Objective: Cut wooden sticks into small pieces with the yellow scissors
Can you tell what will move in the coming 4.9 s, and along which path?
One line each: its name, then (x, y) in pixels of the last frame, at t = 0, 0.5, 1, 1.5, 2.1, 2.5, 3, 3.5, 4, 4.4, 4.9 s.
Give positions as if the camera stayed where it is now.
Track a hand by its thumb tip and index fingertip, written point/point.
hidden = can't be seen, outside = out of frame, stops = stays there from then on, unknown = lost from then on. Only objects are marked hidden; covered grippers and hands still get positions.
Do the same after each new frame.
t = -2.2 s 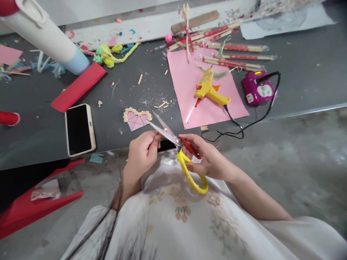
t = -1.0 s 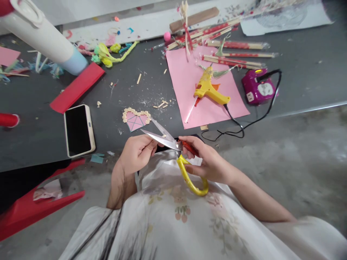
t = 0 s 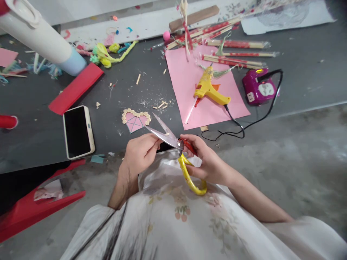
left hand: (157, 140)/(159, 148) (159, 139)/(161, 148) (158, 139)/(159, 150) (160, 137)/(157, 151) (158, 139)/(162, 140) (159, 140)/(159, 148) (160, 138)/(163, 141) (159, 140)/(160, 148) (161, 140)/(161, 150) (162, 140)/(166, 136) (160, 140)/(162, 148)

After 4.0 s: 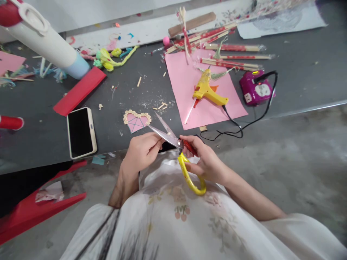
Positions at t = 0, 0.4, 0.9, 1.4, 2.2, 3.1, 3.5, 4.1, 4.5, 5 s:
scissors with yellow and red handles: (181, 150) (181, 150) (181, 149) (181, 150) (185, 142) (177, 144) (175, 145) (174, 145) (176, 141) (179, 147)
long wooden stick: (145, 147) (146, 147) hidden hidden (147, 132) (138, 133) (138, 136) (136, 137) (140, 136) (145, 145)
left hand: (161, 139)/(161, 149) (162, 139)/(166, 135) (160, 139)/(162, 147) (162, 139)/(164, 145) (178, 158)/(178, 148) (192, 176)/(184, 137) (193, 180)/(186, 141) (192, 178)/(183, 142) (191, 174)/(188, 142) (159, 141)/(161, 134)
right hand: (180, 165)/(180, 139) (179, 164)/(180, 139) (179, 164)/(181, 136) (179, 163)/(180, 139) (181, 150)/(184, 131) (174, 155)/(178, 131) (171, 157)/(176, 133) (171, 157)/(174, 134) (173, 154)/(177, 131) (177, 160)/(179, 135)

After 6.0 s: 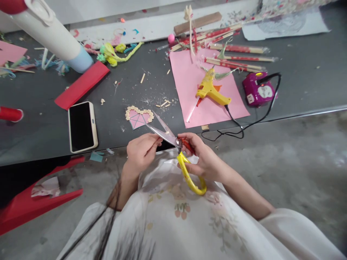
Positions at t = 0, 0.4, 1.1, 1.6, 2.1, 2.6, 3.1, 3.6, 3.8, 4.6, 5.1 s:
scissors with yellow and red handles: (180, 150) (180, 151) (181, 140) (180, 144) (179, 151) (179, 149) (179, 142) (177, 143) (176, 143) (176, 141) (191, 144)
long wooden stick: (148, 144) (148, 145) (154, 134) (149, 135) (140, 140) (139, 138) (143, 130) (140, 127) (139, 127) (141, 130) (152, 135)
left hand: (157, 140)/(163, 144) (157, 140)/(162, 144) (180, 168)/(177, 139) (155, 137)/(168, 132) (151, 133)/(156, 132) (152, 131)/(155, 133) (168, 155)/(176, 128) (187, 189)/(188, 136) (189, 185)/(190, 137) (183, 186)/(184, 130) (165, 137)/(167, 132)
right hand: (178, 165)/(178, 137) (178, 164)/(177, 139) (177, 152)/(181, 129) (177, 156)/(180, 132) (174, 164)/(177, 137) (175, 163)/(178, 135) (173, 153)/(177, 132) (172, 153)/(176, 130) (171, 153)/(175, 130) (173, 153)/(175, 129) (189, 156)/(188, 131)

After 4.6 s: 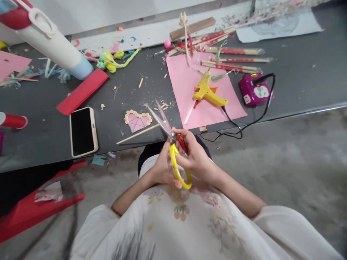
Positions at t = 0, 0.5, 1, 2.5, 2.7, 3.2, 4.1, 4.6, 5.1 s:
scissors with yellow and red handles: (173, 143) (188, 146) (188, 146) (178, 141) (175, 143) (171, 145) (185, 150) stops
long wooden stick: (139, 134) (149, 138) hidden (137, 126) (134, 128) (134, 135) hidden hidden hidden
left hand: (180, 188)/(181, 132) (162, 140)/(164, 135) (163, 141)/(166, 148) unknown
right hand: (171, 155)/(172, 132) (187, 158)/(186, 134) (190, 160)/(185, 133) (171, 152)/(176, 128) (169, 155)/(173, 130) (168, 157)/(170, 133) (184, 161)/(184, 137) (186, 164)/(184, 137) (188, 165)/(184, 138)

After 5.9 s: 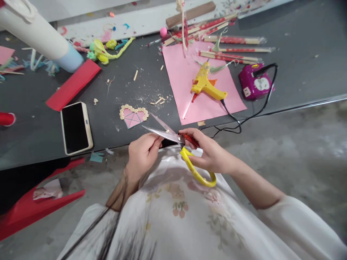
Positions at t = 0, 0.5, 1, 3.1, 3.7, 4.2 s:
scissors with yellow and red handles: (183, 145) (183, 141) (175, 127) (166, 143) (176, 143) (178, 145)
long wooden stick: hidden (142, 138) (120, 111) (119, 140) hidden hidden
left hand: (161, 138)/(162, 144) (156, 142)/(158, 133) (176, 151)/(169, 124) (188, 165)/(181, 142) (157, 137)/(156, 133) (155, 139)/(160, 142)
right hand: (184, 157)/(180, 134) (179, 151)/(179, 130) (165, 137)/(172, 117) (164, 157)/(165, 131) (174, 156)/(176, 130) (177, 159)/(177, 131)

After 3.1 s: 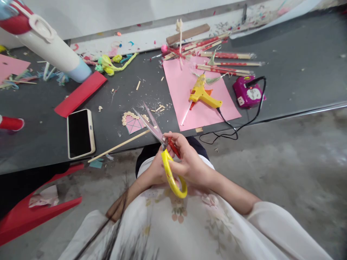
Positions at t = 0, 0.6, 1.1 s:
scissors with yellow and red handles: (165, 148) (175, 148) (177, 150)
left hand: (186, 169)/(179, 147) (157, 143)/(156, 139) (155, 145)/(160, 147)
right hand: (164, 162)/(164, 137) (173, 160)/(175, 136) (175, 164)/(175, 137)

